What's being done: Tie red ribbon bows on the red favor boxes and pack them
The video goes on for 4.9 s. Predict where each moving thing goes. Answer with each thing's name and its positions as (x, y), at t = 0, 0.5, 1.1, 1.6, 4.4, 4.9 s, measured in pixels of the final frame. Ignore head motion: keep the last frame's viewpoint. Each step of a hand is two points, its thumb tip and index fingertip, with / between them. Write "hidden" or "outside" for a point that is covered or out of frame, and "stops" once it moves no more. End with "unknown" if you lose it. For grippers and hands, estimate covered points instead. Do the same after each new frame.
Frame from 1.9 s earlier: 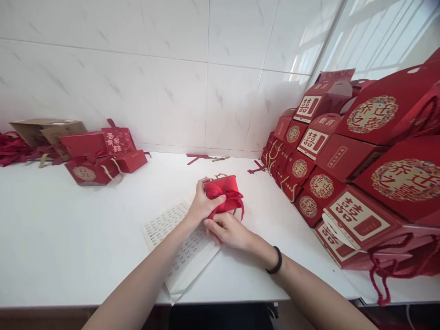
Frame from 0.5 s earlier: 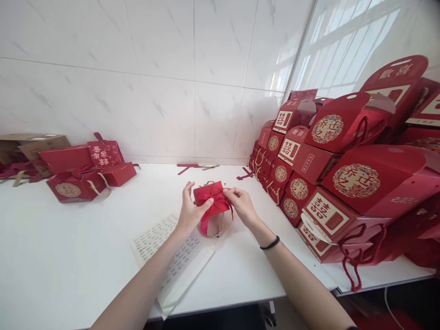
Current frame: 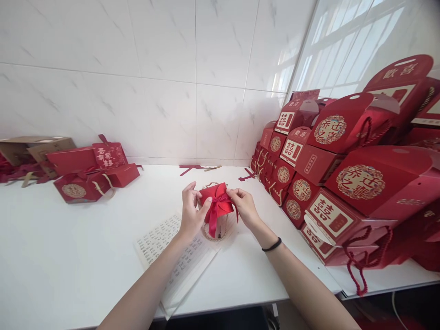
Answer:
red favor box with satin bow: (216, 202) (214, 200) (215, 200) (216, 200) outside outside
clear pen with black grip: (219, 229) (219, 229) (219, 229) (219, 229) hidden (229, 214)
left hand: (208, 198)/(201, 199) (201, 196)/(200, 202) (201, 196)/(200, 202) (201, 195)/(207, 194) outside outside

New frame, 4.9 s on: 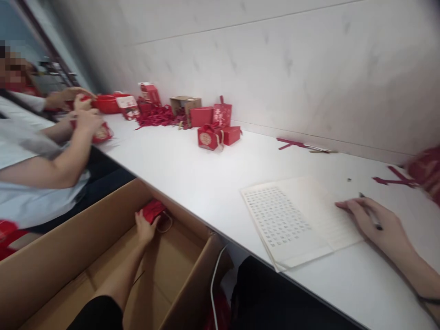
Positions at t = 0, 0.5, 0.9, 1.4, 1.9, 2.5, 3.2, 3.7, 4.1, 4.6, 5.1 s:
clear pen with black grip: (371, 213) (376, 211) (372, 215) (409, 218) (370, 213) (363, 217) (364, 216) (363, 216) (363, 216) (364, 215) (376, 206)
left hand: (159, 214)/(144, 208) (159, 208)/(140, 198) (272, 194)/(275, 196) (313, 204)/(311, 200) (308, 217)/(309, 205) (312, 219)/(319, 206) (312, 219)/(317, 206) (311, 222)/(317, 204) (312, 222)/(317, 205) (317, 214)/(315, 205) (311, 228)/(318, 208)
right hand: (347, 206)/(345, 207) (348, 203)/(345, 206) (343, 206)/(340, 207) (390, 200)/(343, 199) (326, 210)/(345, 225) (320, 218)/(342, 231) (322, 220)/(345, 232) (321, 219)/(342, 232) (322, 220)/(344, 230) (324, 220)/(345, 231) (339, 204)/(361, 223)

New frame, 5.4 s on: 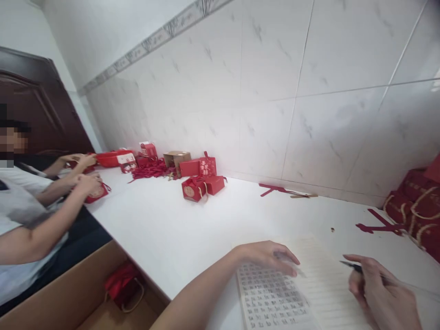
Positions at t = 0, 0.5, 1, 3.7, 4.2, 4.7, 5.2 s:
red favor box with gold emblem and rope handles: (194, 189) (193, 188) (200, 188) hidden (101, 307) stops
clear pen with black grip: (371, 273) (350, 297) (345, 290) (344, 292) (363, 303) (371, 317) (363, 314)
left hand: (300, 280)/(302, 270) (200, 197)/(186, 188) (202, 196)/(190, 182) unknown
right hand: (353, 253)/(345, 258) (325, 263)/(337, 290) (319, 261)/(330, 284) (325, 263)/(337, 285) (323, 270)/(318, 298) (308, 288)/(332, 315) (308, 302)/(332, 324)

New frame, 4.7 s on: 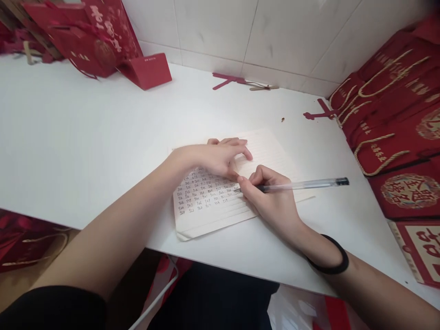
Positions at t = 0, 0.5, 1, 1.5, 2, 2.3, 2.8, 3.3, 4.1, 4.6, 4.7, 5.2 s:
red tapered box with window and loop tab: (148, 71) (148, 71) (148, 71) (148, 71) (148, 71) (148, 71) (146, 70) (146, 57) (164, 78) (179, 230) (162, 265) (187, 317)
clear pen with black grip: (292, 186) (285, 185) (287, 184) (287, 183) (307, 153) (303, 155) (294, 155) (289, 154) (306, 162) hidden hidden hidden
left hand: (235, 154)/(237, 149) (229, 186)/(254, 158) (233, 179)/(251, 156) (229, 187)/(254, 158) (236, 153)/(241, 142) (151, 109)/(143, 96) (121, 59)/(125, 81) (136, 83)/(138, 91) (124, 35)/(122, 31) (122, 242)/(120, 223) (118, 258)/(89, 262) unknown
right hand: (241, 177)/(257, 192) (239, 187)/(256, 198) (241, 187)/(259, 197) (240, 185)/(259, 195) (270, 148)/(280, 164) (267, 150)/(276, 164) (260, 151)/(269, 166) (259, 153)/(268, 165) (275, 139)/(258, 153) unknown

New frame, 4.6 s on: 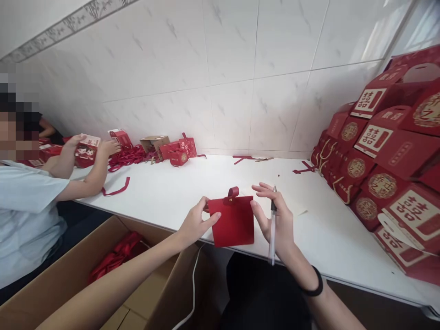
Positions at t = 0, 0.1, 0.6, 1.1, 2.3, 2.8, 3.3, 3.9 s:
red tapered box with window and loop tab: (232, 221) (231, 221) (240, 236) (240, 235) (240, 234) (241, 233) (239, 234) (219, 220)
clear pen with black grip: (273, 226) (268, 243) (280, 245) (268, 230) (261, 228) (265, 225) (267, 226) (302, 228)
left hand: (219, 213)/(214, 211) (220, 215)/(212, 216) (230, 225)/(228, 223) (240, 205)/(246, 202) (240, 204)/(252, 196) (237, 210)/(252, 194) (230, 217)/(232, 183) (198, 206)/(204, 202)
right hand: (254, 203)/(257, 199) (249, 215)/(256, 210) (252, 218)/(254, 218) (250, 215)/(255, 203) (250, 211)/(249, 205) (250, 210)/(249, 207) (254, 212)/(251, 209) (286, 211)/(283, 200)

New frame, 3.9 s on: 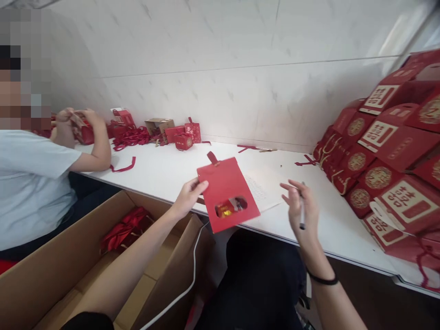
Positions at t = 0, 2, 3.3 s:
red tapered box with window and loop tab: (228, 194) (178, 229) hidden
clear pen with black grip: (302, 205) (285, 217) (308, 211)
open lined notebook with handwritten numbers: (258, 186) (258, 186) (268, 211)
left hand: (209, 182)/(213, 180) (173, 214)/(161, 213) (266, 190)/(266, 191)
right hand: (290, 189)/(286, 182) (278, 211)/(277, 206) (277, 199)/(284, 211)

